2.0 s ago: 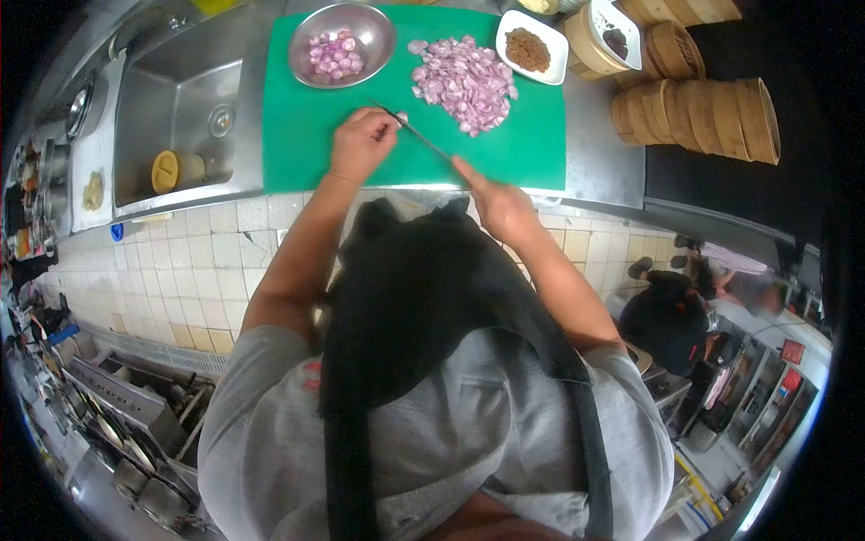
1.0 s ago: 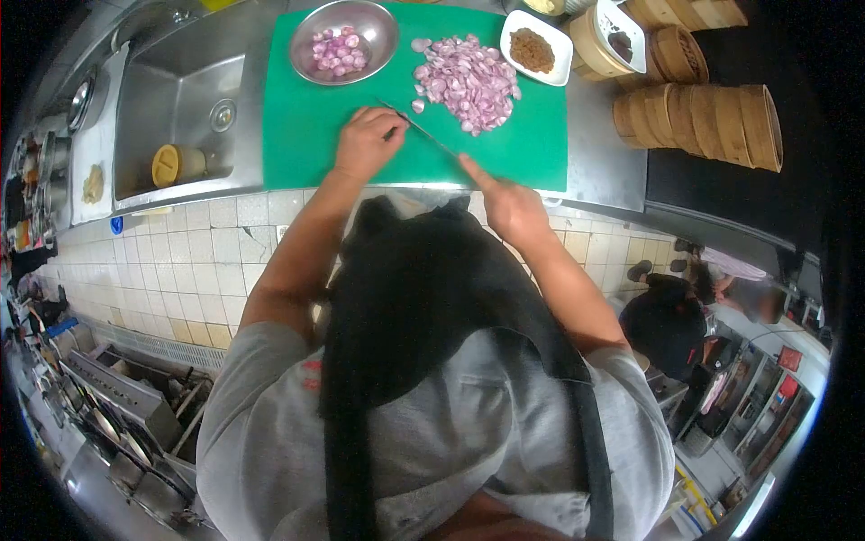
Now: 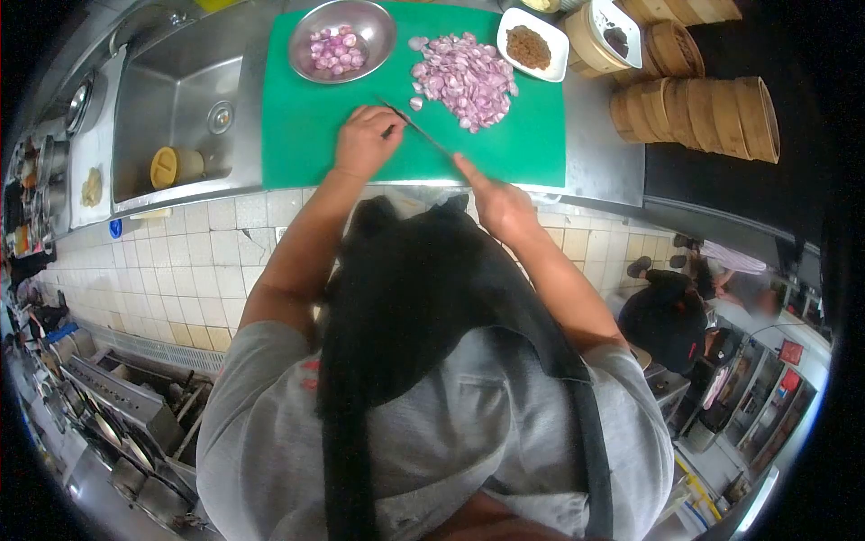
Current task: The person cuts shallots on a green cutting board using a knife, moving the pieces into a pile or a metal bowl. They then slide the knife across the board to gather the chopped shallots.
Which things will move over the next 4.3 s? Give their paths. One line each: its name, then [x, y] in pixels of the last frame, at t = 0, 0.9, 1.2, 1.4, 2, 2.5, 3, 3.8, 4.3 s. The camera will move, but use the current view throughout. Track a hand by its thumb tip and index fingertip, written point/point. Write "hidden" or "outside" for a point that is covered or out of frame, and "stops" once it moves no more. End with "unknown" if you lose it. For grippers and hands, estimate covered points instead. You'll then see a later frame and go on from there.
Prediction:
chef's knife: [438, 146] [441, 146] [437, 145] [436, 148] [464, 134] [542, 130] [566, 191] [461, 142] [456, 156]
peeled shallot: hidden hidden hidden hidden hidden hidden hidden [385, 63] [401, 126]
left hand: [398, 124]/[398, 123] [396, 125]/[396, 123] [397, 125]/[396, 125] [398, 124]/[396, 125] [384, 126]/[382, 111] [469, 120]/[466, 79] [371, 36]/[364, 28] [389, 68]/[388, 54] [401, 135]/[400, 131]
right hand: [485, 191]/[461, 157] [487, 198]/[462, 156] [488, 199]/[463, 159] [481, 200]/[457, 159] [502, 181]/[487, 148] [586, 176]/[567, 150] [572, 216]/[572, 194] [497, 183]/[497, 180] [498, 192]/[492, 174]

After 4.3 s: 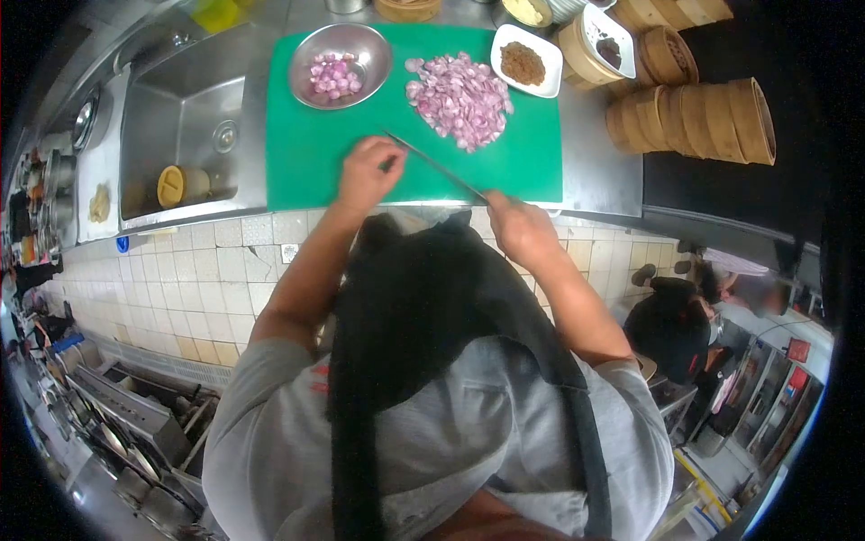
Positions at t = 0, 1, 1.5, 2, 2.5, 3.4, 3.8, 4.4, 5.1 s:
chef's knife: [453, 177] [443, 176] [440, 175] [451, 167] [450, 174] [441, 172] stops
right hand: [494, 211]/[488, 194] [484, 207]/[477, 195] [482, 206]/[478, 198] [489, 203]/[485, 193] [490, 207]/[486, 198] [479, 205]/[477, 198] [481, 207]/[478, 200] [479, 209]/[473, 198] [474, 207]/[470, 198]

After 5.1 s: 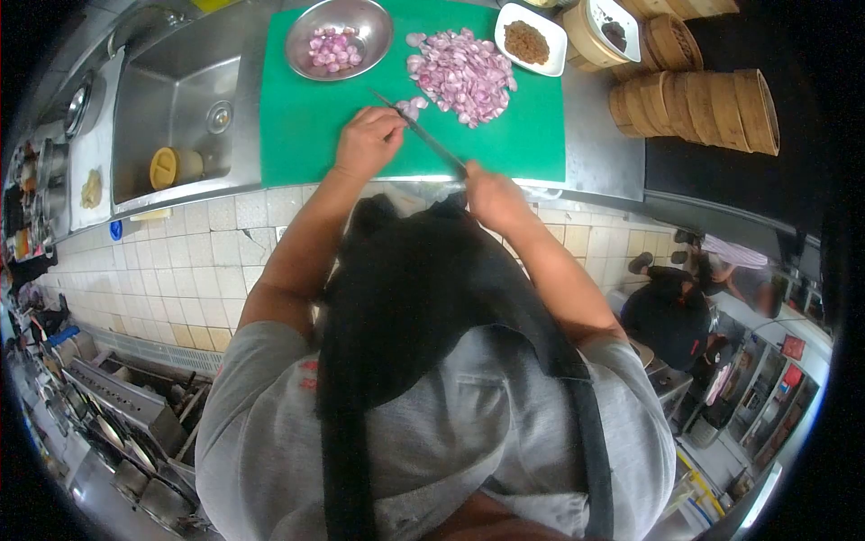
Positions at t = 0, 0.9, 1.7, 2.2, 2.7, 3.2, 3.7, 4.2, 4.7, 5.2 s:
chef's knife: [437, 146] [477, 118] [497, 195] [466, 124] stops
left hand: [398, 125]/[401, 123] [409, 139]/[404, 105] [360, 106]/[357, 103] [341, 120]/[339, 121] [344, 122]/[342, 121] stops
right hand: [476, 182]/[471, 174] [517, 160]/[512, 134] [540, 227]/[534, 221] [509, 153]/[506, 140] [751, 328]/[793, 216] [695, 537]/[730, 529] unknown

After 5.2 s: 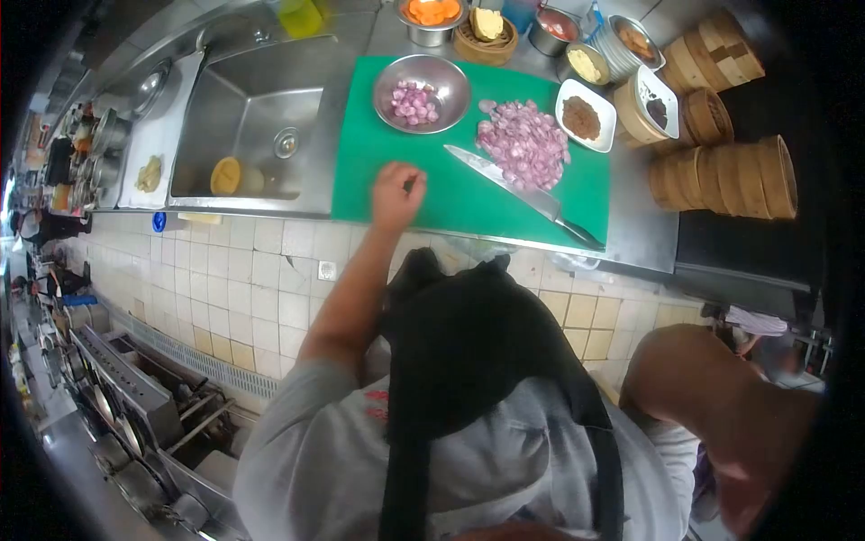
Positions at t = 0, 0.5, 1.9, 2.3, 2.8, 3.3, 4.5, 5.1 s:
chef's knife: [527, 193] [527, 193] [527, 193] [527, 193] [527, 193] [522, 190] [517, 206] [506, 212]
left hand: [421, 176]/[416, 174] [420, 175]/[416, 174] [421, 175]/[417, 175] [423, 177]/[419, 175] [403, 137]/[401, 128] [430, 113]/[436, 106] [465, 183]/[466, 179] [464, 182]/[465, 179]

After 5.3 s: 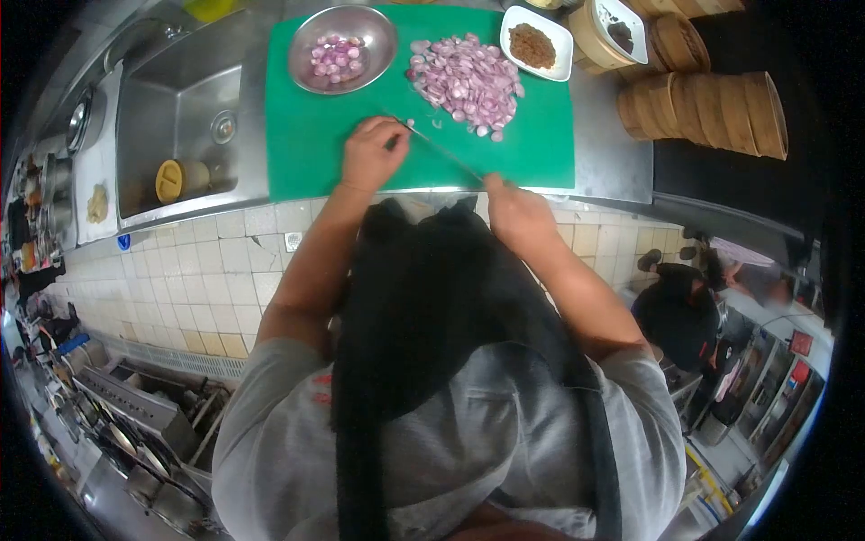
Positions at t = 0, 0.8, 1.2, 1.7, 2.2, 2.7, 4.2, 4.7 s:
chef's knife: [456, 160] [462, 154] [463, 148] [474, 165] [461, 159] [464, 157] [462, 157] [480, 145]
left hand: [403, 135]/[402, 133] [404, 134]/[405, 129] [415, 131]/[414, 126] [411, 133]/[411, 133] [411, 131]/[411, 132] [411, 131]/[411, 132] [402, 131]/[400, 130] [382, 133]/[380, 123]
right hand: [499, 198]/[495, 186] [498, 189]/[492, 179] [503, 182]/[500, 175] [511, 194]/[506, 182] [503, 194]/[497, 184] [502, 193]/[496, 181] [497, 194]/[496, 187] [505, 183]/[509, 171]

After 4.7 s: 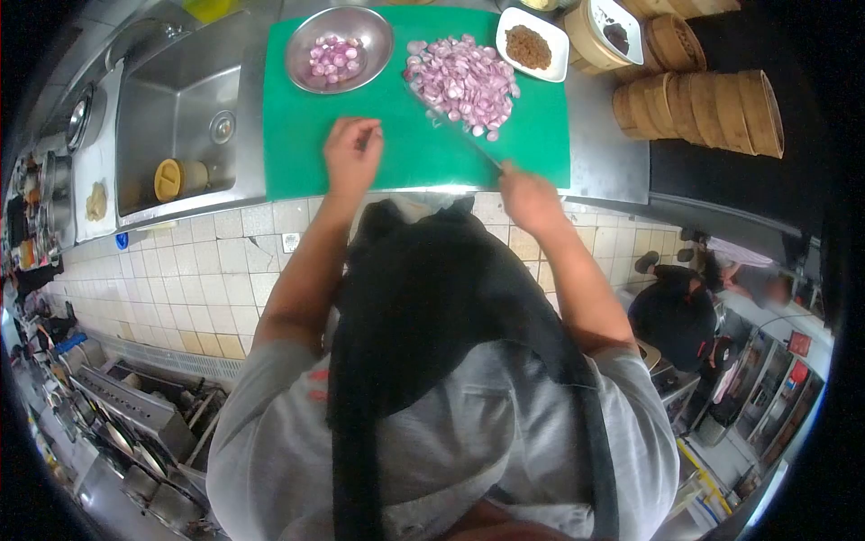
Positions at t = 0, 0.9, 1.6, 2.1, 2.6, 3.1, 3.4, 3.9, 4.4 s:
chef's knife: [476, 145] [539, 166] [465, 150] [458, 164] [444, 160] stops
left hand: [379, 133]/[376, 123] [377, 62]/[374, 57] [402, 132]/[400, 125] [396, 138]/[395, 134] stops
right hand: [500, 182]/[505, 170] [573, 211]/[574, 205] [501, 183]/[501, 177] [503, 199]/[496, 183] [489, 194]/[483, 181] [486, 194]/[480, 183] [482, 195]/[480, 187] [493, 192]/[485, 177] [486, 191]/[481, 185]

